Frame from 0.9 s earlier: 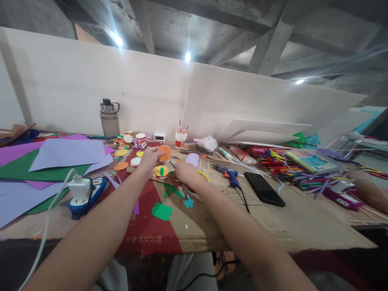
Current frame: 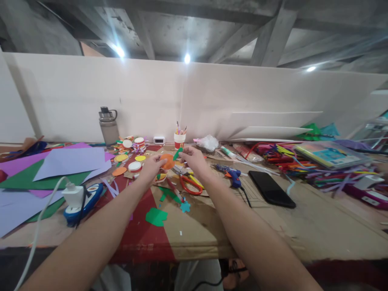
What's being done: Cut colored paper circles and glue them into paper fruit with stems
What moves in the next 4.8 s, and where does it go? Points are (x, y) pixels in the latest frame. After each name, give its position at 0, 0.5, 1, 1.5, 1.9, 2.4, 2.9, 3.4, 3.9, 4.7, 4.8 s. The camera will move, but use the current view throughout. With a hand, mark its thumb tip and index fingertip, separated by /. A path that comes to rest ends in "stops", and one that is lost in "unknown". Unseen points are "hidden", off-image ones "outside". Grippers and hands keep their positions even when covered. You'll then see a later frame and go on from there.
right hand: (179, 154)/(180, 154) (178, 155)/(181, 157) (178, 155)/(181, 158) (177, 156)/(180, 158) (176, 156)/(177, 158) (176, 160)/(175, 161) (177, 161)/(174, 161) (175, 157)/(173, 158) (177, 160)/(176, 162) (174, 160)/(170, 159) (175, 160)/(172, 160)

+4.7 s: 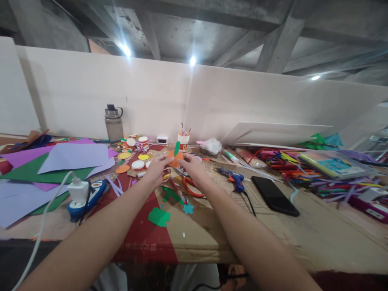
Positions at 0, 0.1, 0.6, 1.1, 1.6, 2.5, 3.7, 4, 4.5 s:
orange and purple paper circle: (175, 158) (176, 159) (175, 160) (168, 150) (174, 159) (179, 153) (178, 155) (178, 154) (181, 153)
green paper stem: (177, 149) (177, 149) (176, 149) (167, 138) (177, 144) (189, 143) (187, 145) (187, 144) (190, 143)
yellow paper fruit with green strip: (166, 176) (166, 176) (166, 176) (166, 176) (166, 176) (166, 176) (162, 173) (164, 172) (171, 192)
left hand: (176, 157)/(174, 158) (177, 157)/(174, 157) (177, 157)/(175, 158) (169, 149)/(168, 148) (175, 155)/(176, 152) (165, 170)/(164, 166) (162, 179)/(167, 163) (164, 176)/(169, 162) (165, 198)/(178, 185)
right hand: (179, 161)/(175, 159) (180, 161)/(176, 160) (179, 161)/(175, 159) (179, 152)/(176, 156) (173, 158)/(172, 154) (180, 155)/(184, 158) (178, 156)/(182, 159) (179, 155)/(183, 159) (182, 153)/(187, 156)

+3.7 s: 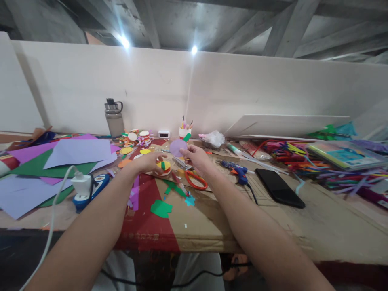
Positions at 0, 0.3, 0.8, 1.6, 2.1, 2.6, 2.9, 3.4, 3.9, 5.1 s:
green paper stem: (187, 137) (188, 137) (191, 135) (188, 137) (182, 142) (180, 142) (181, 140) (181, 140) stops
yellow paper fruit with green strip: (163, 167) (165, 165) (173, 185) (170, 192) stops
round orange paper fruit base: hidden hidden hidden (163, 169) (170, 168) (168, 165) (168, 163) (171, 157) (172, 152) (173, 156)
left hand: (163, 172)/(168, 157) (165, 170)/(170, 156) (167, 191)/(179, 178) (159, 162)/(158, 163) (161, 167)/(162, 167) (161, 162)/(162, 165) (161, 160)/(163, 164) (170, 154)/(171, 155) (175, 151)/(173, 153) (177, 152)/(177, 153)

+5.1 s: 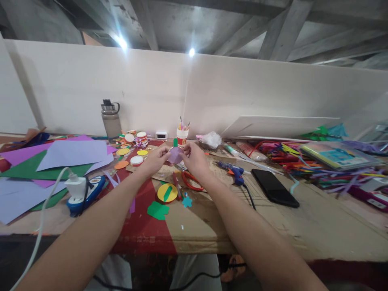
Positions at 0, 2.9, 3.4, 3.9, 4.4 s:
orange and purple paper circle: (175, 155) (165, 151) (172, 157) (171, 158) (172, 155)
green paper stem: (175, 142) (162, 138) (173, 143) (173, 144) (179, 147)
left hand: (174, 154)/(174, 155) (161, 143)/(165, 145) (169, 147)/(174, 151) (168, 145)/(178, 154) (162, 143)/(174, 153)
right hand: (182, 154)/(183, 151) (175, 177)/(168, 173) (177, 153)/(182, 136) stops

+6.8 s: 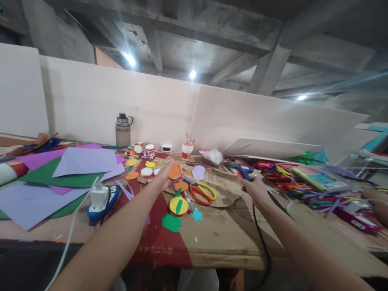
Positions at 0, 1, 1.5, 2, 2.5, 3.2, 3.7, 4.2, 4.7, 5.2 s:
blue hot glue gun: (244, 171) (197, 168) (194, 170) (194, 170) (197, 169) (198, 169) (198, 169) (195, 170) (193, 172) (197, 170)
left hand: (173, 159)/(180, 168) (168, 158)/(180, 162) (168, 158)/(180, 162) (169, 158)/(181, 163) (169, 158)/(181, 163) (168, 158)/(181, 162) (171, 160)/(184, 166) (169, 158)/(182, 163) (166, 156)/(179, 161) (166, 154)/(178, 160)
right hand: (239, 178)/(241, 178) (194, 176)/(192, 167) (192, 178)/(190, 170) (192, 178)/(191, 171) (193, 178)/(191, 170) (195, 176)/(193, 168) (194, 176)/(193, 168) (192, 179)/(190, 170) (191, 182)/(190, 174) (196, 178)/(193, 171)

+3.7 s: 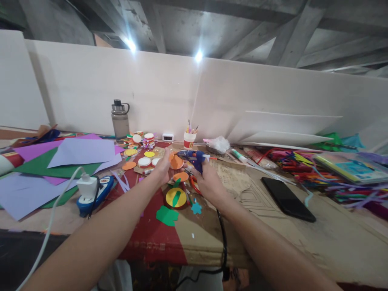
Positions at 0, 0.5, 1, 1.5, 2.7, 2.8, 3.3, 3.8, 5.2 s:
blue hot glue gun: (195, 158) (192, 160) (190, 162) (195, 159) (227, 160) (237, 165) (242, 173) (246, 180) (246, 180)
orange and purple paper circle: (180, 176) (180, 176) (180, 176) (180, 176) (180, 176) (180, 176) (180, 176) (177, 175) (184, 165)
green paper stem: (177, 183) (177, 183) (177, 183) (177, 183) (177, 183) (177, 183) (177, 183) (177, 181) (186, 152)
round orange paper fruit base: (176, 161) (173, 160) (170, 156) (171, 155) (166, 153) (166, 153) (167, 153) (165, 152) (183, 172)
left hand: (168, 149)/(182, 155) (165, 147)/(179, 152) (162, 144)/(176, 150) (161, 142)/(175, 149) (155, 141)/(171, 145) (156, 141)/(171, 145) (156, 141)/(171, 146) (155, 141)/(170, 146) (180, 150)/(188, 159)
right hand: (192, 166)/(191, 157) (190, 169)/(188, 159) (189, 173)/(187, 163) (194, 168)/(192, 160) (222, 167)/(221, 170) (233, 169)/(235, 175) (225, 172)/(227, 175) (189, 180)/(182, 181) (192, 163)/(190, 163)

